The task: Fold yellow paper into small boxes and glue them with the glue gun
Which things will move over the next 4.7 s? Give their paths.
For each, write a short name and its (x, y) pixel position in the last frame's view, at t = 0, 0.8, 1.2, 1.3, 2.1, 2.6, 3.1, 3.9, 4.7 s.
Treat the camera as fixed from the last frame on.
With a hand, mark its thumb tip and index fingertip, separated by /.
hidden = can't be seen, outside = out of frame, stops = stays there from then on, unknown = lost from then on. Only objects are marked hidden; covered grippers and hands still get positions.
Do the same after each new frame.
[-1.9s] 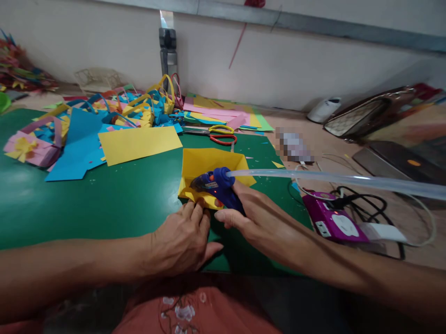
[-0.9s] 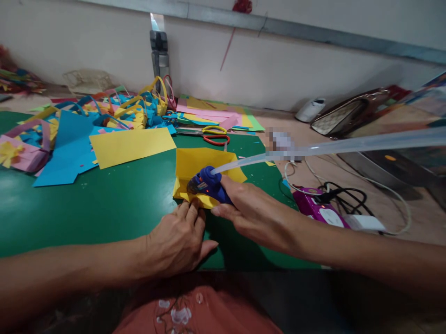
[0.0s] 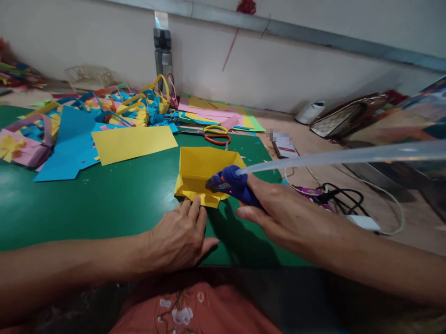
blue hot glue gun: (232, 183) (237, 190) (244, 194) (244, 192) (326, 103) (258, 142) (247, 151) stops
left hand: (216, 240)/(203, 209) (216, 240)/(203, 211) (216, 239)/(202, 211) (215, 240)/(202, 211) (214, 238)/(215, 206) (212, 238)/(202, 219) (210, 232)/(200, 212) (213, 245)/(211, 206) (217, 261)/(206, 210)
right hand: (240, 206)/(232, 190) (243, 210)/(240, 204) (253, 214)/(251, 211) (251, 212)/(251, 210) (302, 133)/(301, 133) (270, 153)/(259, 139) (266, 157)/(262, 154) (207, 230)/(195, 202) (192, 216)/(197, 204)

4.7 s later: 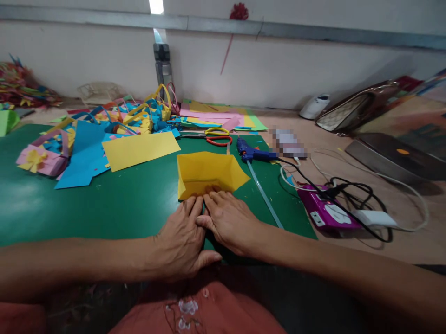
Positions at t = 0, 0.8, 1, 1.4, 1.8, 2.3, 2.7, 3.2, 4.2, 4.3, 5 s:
left hand: (222, 259)/(210, 210) (222, 259)/(211, 211) (217, 240)/(209, 210) (218, 229)/(214, 197) (218, 223)/(212, 198) (221, 213)/(216, 197) (225, 220)/(214, 194) (227, 222)/(212, 191) (229, 222)/(203, 207) (229, 222)/(204, 203) (230, 223)/(212, 191)
right hand: (195, 216)/(201, 205) (196, 207)/(190, 202) (205, 210)/(199, 206) (200, 213)/(198, 188) (215, 224)/(213, 213) (223, 204)/(221, 203) (222, 202)/(220, 200) (223, 205)/(219, 200) (223, 207)/(223, 205) (224, 207)/(222, 204) (223, 206)/(219, 202)

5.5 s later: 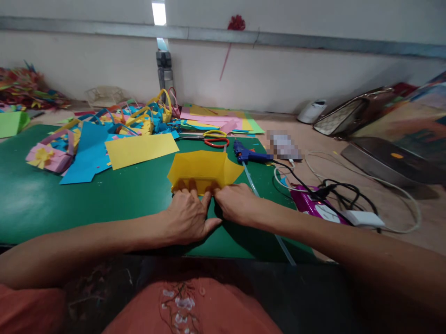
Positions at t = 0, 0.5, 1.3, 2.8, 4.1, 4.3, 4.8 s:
yellow paper box: (203, 172) (203, 174) (192, 176) (199, 168) (187, 180) (190, 181) (191, 181)
left hand: (222, 220)/(208, 190) (222, 219)/(203, 200) (205, 210)/(195, 201) (180, 162)/(188, 174) (167, 167)/(155, 173) stops
right hand: (222, 203)/(219, 202) (222, 207)/(221, 207) (228, 218)/(217, 212) (209, 190)/(208, 193) (191, 180)/(200, 182) (199, 158)/(203, 154) (206, 162)/(202, 162)

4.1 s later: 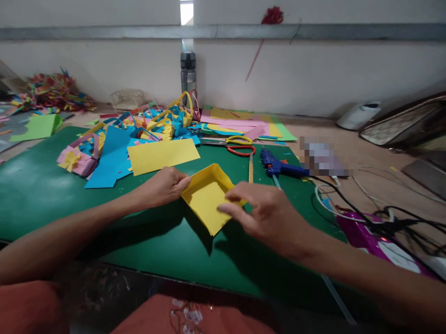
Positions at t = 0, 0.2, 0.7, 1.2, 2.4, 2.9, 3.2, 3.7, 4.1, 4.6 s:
yellow paper box: (211, 198) (214, 198) (214, 196) (212, 189) (213, 184) (217, 181) (212, 182) (213, 181) stops
left hand: (189, 180)/(176, 187) (188, 181)/(175, 187) (188, 180)/(175, 188) (186, 177)/(177, 190) (199, 194)/(205, 189) (207, 202)/(212, 197) (211, 232)/(205, 217) (211, 235)/(205, 220) (214, 243)/(213, 215) (216, 246)/(215, 218)
right hand: (219, 202)/(227, 203) (225, 173)/(228, 167) (230, 175)/(224, 173) (209, 233)/(217, 213) (221, 207)/(223, 209) (223, 204)/(234, 207) (223, 202)/(234, 204) (222, 202)/(233, 206) (221, 206)/(231, 210) (235, 214)/(233, 218)

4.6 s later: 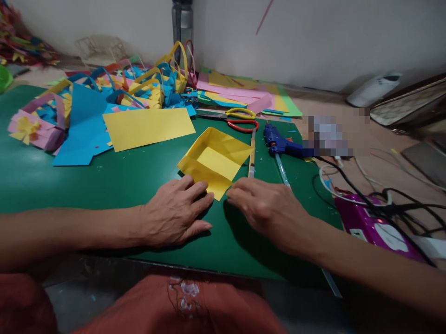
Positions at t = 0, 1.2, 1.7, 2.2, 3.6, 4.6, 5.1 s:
left hand: (213, 230)/(212, 200) (212, 189)/(205, 196) (211, 197)/(207, 198) (208, 200)/(206, 200) (208, 202)/(205, 202) (211, 211)/(210, 199) (210, 211)/(209, 200)
right hand: (235, 196)/(232, 200) (224, 196)/(224, 200) (221, 195)/(224, 204) (222, 191)/(227, 202) (221, 189)/(225, 199) (221, 188)/(225, 197) (238, 195)/(241, 207)

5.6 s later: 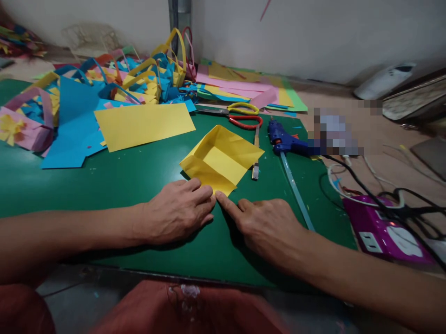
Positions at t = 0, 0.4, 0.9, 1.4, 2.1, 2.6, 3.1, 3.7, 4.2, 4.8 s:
right hand: (241, 213)/(217, 195) (242, 211)/(215, 191) (239, 213)/(219, 195) (244, 209)/(233, 206) (214, 195)/(231, 204) (222, 196)/(237, 206) (225, 190)/(232, 197) (219, 189)/(225, 193) (219, 190)/(226, 191) (228, 188)/(233, 193)

